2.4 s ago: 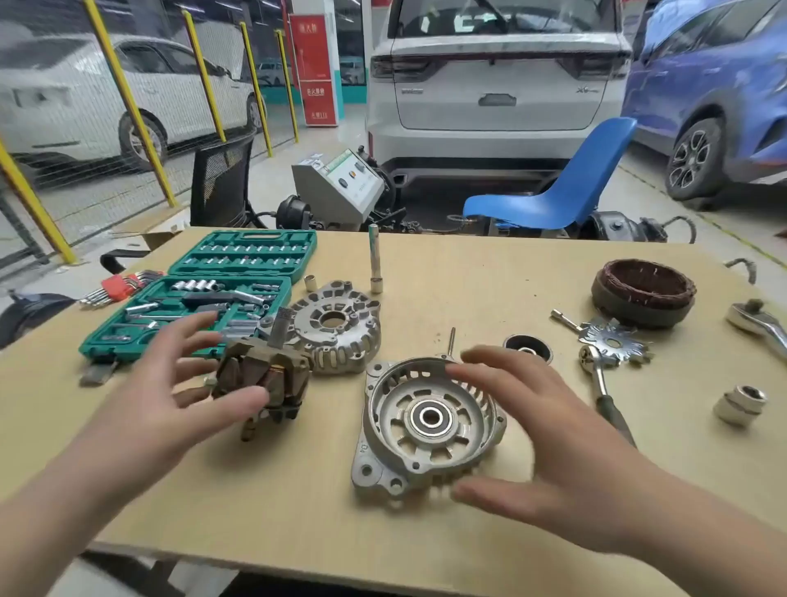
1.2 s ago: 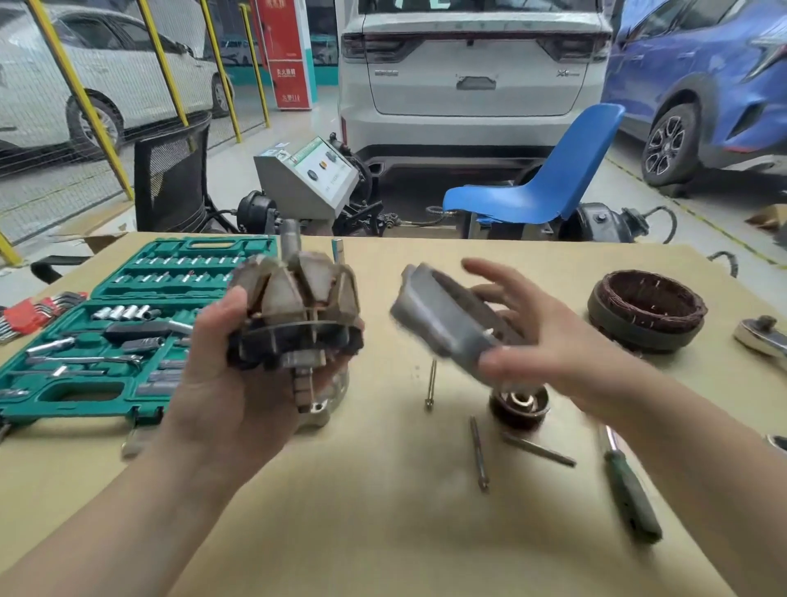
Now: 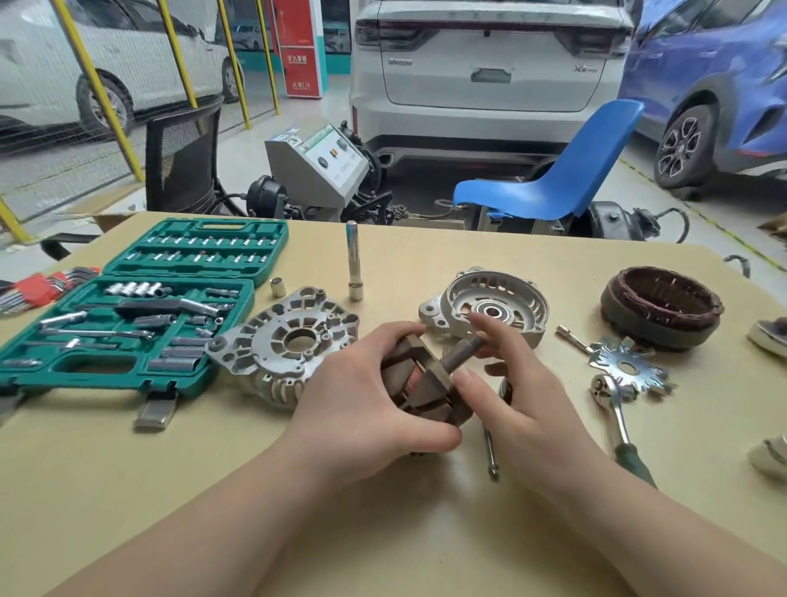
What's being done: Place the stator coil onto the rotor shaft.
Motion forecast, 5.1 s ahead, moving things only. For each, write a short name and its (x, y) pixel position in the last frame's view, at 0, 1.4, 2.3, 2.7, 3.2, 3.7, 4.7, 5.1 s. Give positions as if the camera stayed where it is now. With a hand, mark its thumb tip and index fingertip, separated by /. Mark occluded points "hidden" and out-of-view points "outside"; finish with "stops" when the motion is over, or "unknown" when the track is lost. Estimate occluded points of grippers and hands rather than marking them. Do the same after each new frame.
claw-pole alternator rotor with shaft: (424, 388) (419, 405) (418, 406) (416, 405) (420, 414) stops
silver slotted alternator housing with open centre hole: (295, 345) (308, 345) (289, 291) (284, 290) (276, 299) (284, 301) (333, 307) (348, 312)
left hand: (455, 442)/(433, 329) (367, 372)/(322, 296) (235, 236)/(350, 256) (239, 257)/(322, 254) (217, 272)/(282, 268) (226, 277)/(272, 263) (283, 270)/(335, 270) (305, 273)/(354, 279)
right hand: (461, 374)/(464, 317) (478, 367)/(458, 358) (464, 384)/(454, 371) (460, 385)/(448, 388) (465, 399)/(460, 409) (464, 412)/(469, 422) (467, 412)/(474, 420) (611, 304)/(632, 281)

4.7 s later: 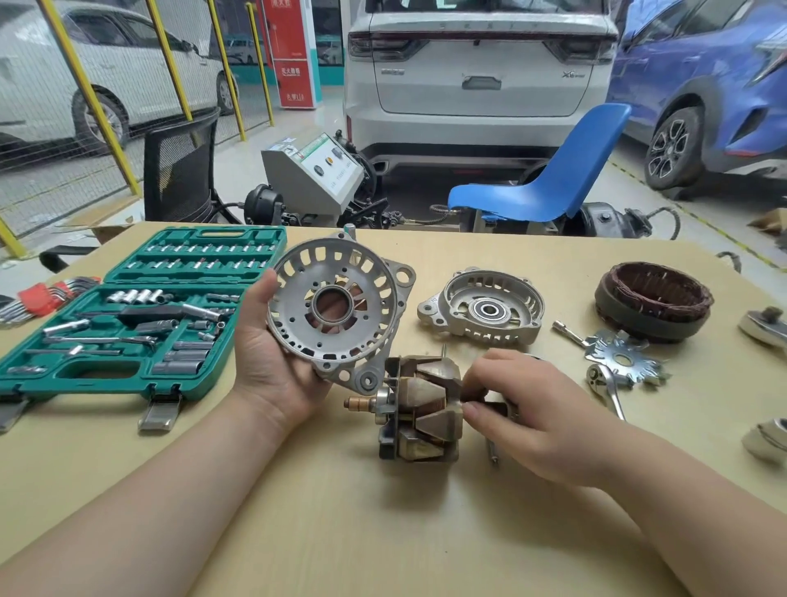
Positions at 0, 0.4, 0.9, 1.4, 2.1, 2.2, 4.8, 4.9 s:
claw-pole alternator rotor with shaft: (419, 409) (419, 409) (419, 409) (419, 409) (419, 409) (419, 409) (440, 413) (455, 388)
silver slotted alternator housing with open centre hole: (333, 305) (346, 309) (350, 309) (346, 310) (341, 308) (341, 307) (326, 324) (326, 324)
copper-wound stator coil ring: (652, 300) (645, 295) (649, 296) (652, 297) (569, 263) (526, 280) hidden hidden
left hand: (283, 270)/(334, 270) (305, 274)/(353, 279) (270, 264)/(355, 282) (279, 272)/(343, 278) (280, 273)/(339, 274) (281, 274)/(337, 275) unknown
right hand: (466, 403)/(474, 411) (603, 297)/(623, 274) (599, 294)/(666, 269) (607, 285)/(675, 265) (525, 307)/(588, 221) (483, 329)/(541, 238) (432, 471)/(426, 352) (446, 447)/(450, 325)

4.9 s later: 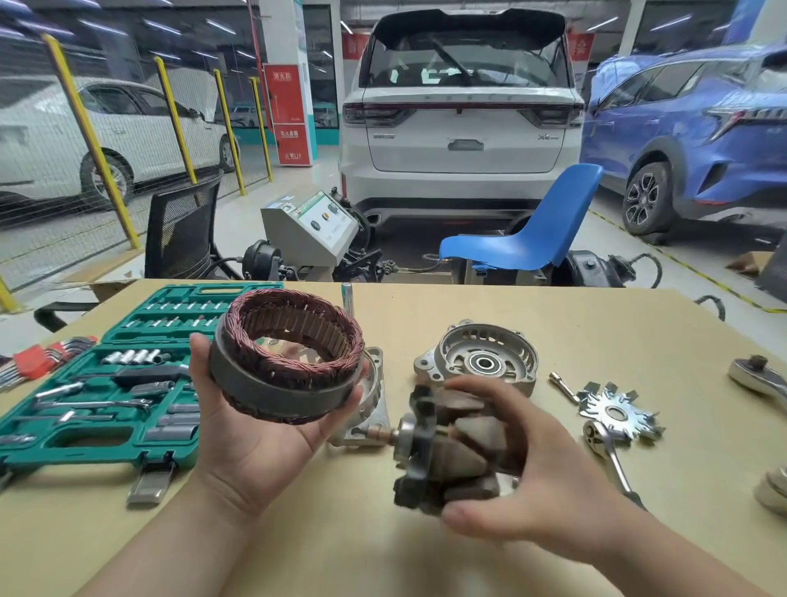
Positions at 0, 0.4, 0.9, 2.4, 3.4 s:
claw-pole alternator rotor with shaft: (455, 452) (492, 406) (449, 436) (464, 448) (444, 469)
copper-wound stator coil ring: hidden (334, 388) (385, 431) (423, 453) (434, 471)
right hand: (450, 518)/(448, 387) (484, 468)/(497, 353) (447, 511)/(459, 371) (477, 507)/(460, 382) (469, 543)/(445, 384)

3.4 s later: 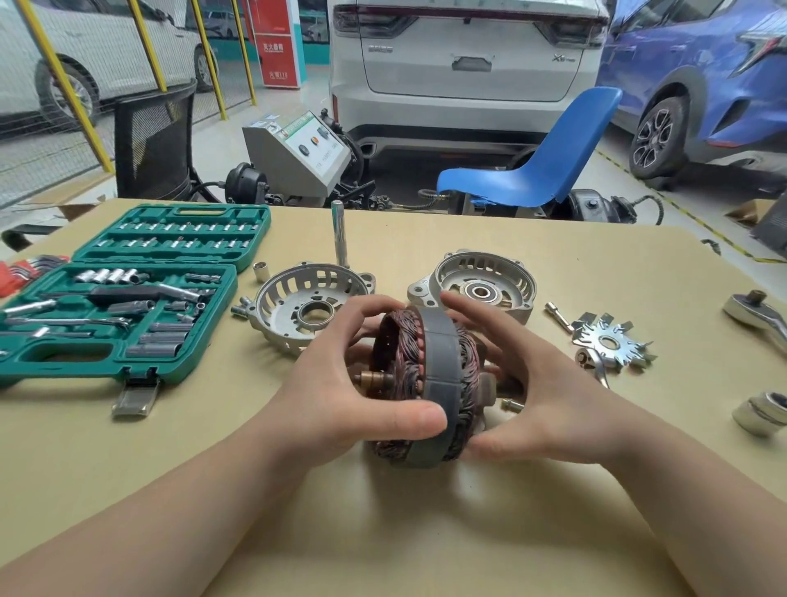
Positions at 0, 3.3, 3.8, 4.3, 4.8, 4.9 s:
claw-pole alternator rotor with shaft: (437, 385) hidden hidden (433, 336) (410, 351) (406, 352)
copper-wound stator coil ring: (427, 385) (415, 400) (429, 396) (442, 384) (431, 393) (437, 393)
right hand: (458, 452)/(442, 301) (410, 461)/(423, 316) (443, 441)/(448, 295) (445, 456)/(459, 287) (434, 459)/(449, 299) (437, 459)/(442, 297)

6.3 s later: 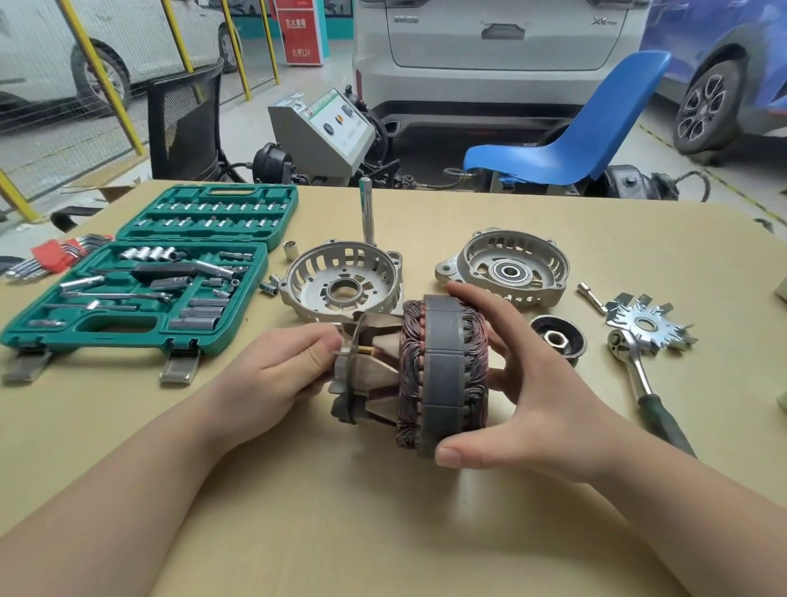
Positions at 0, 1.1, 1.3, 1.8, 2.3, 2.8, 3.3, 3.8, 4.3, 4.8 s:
claw-pole alternator rotor with shaft: (382, 370) (392, 364) (386, 366) (383, 361) (396, 358) (400, 360) (405, 363) (418, 365) (423, 362) (430, 363)
copper-wound stator coil ring: (443, 375) (453, 365) (447, 368) (439, 366) (456, 364) (452, 362) (457, 366) (468, 367) (472, 366) (482, 365)
left hand: (337, 338)/(330, 377) (363, 350)/(355, 340) (347, 353)/(365, 347) (356, 341)/(378, 333) (361, 332)/(375, 327) (362, 331)/(377, 327) (364, 336)/(379, 333) (383, 340)/(387, 343) (388, 335)/(392, 304) (402, 319)/(420, 301)
right hand: (443, 461)/(448, 286) (452, 435)/(456, 281) (447, 446)/(453, 283) (437, 447)/(457, 289) (478, 386)/(463, 280) (454, 384)/(451, 388) (465, 382)/(439, 359) (509, 371)/(472, 369) (503, 372)/(494, 379) (489, 367)/(451, 348)

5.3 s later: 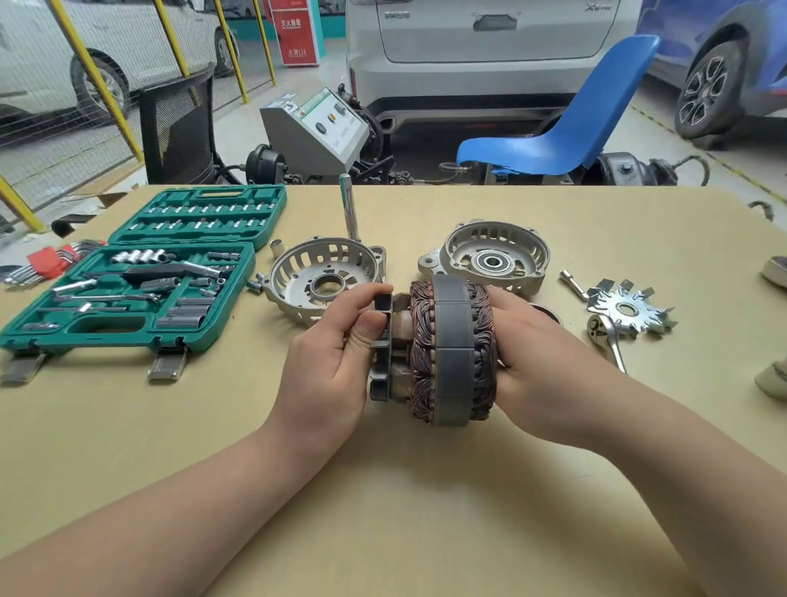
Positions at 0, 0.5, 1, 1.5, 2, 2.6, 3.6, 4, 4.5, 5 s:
claw-pole alternator rotor with shaft: (405, 348) (402, 343) (408, 351) (409, 349) (404, 348) (401, 347) (398, 344) (391, 345) (380, 344) (388, 348)
copper-wound stator coil ring: (453, 351) (448, 344) (454, 352) (460, 347) (447, 346) (444, 343) (440, 339) (432, 341) (416, 341) (429, 343)
left hand: (371, 307)/(389, 290) (367, 300)/(385, 285) (376, 312)/(391, 290) (375, 307)/(394, 294) (383, 304)/(409, 301) (376, 302)/(406, 302) (379, 297)/(392, 279) (376, 298)/(389, 278) (368, 291)/(395, 279) (376, 305)/(389, 286)
right hand: (461, 355)/(424, 334) (465, 311)/(462, 293) (475, 293)/(457, 266) (482, 289)/(457, 267) (483, 275)/(457, 269) (474, 277)/(452, 280) (467, 281)/(447, 277) (450, 313)/(454, 289) (441, 307)/(442, 288) (441, 325)/(454, 290)

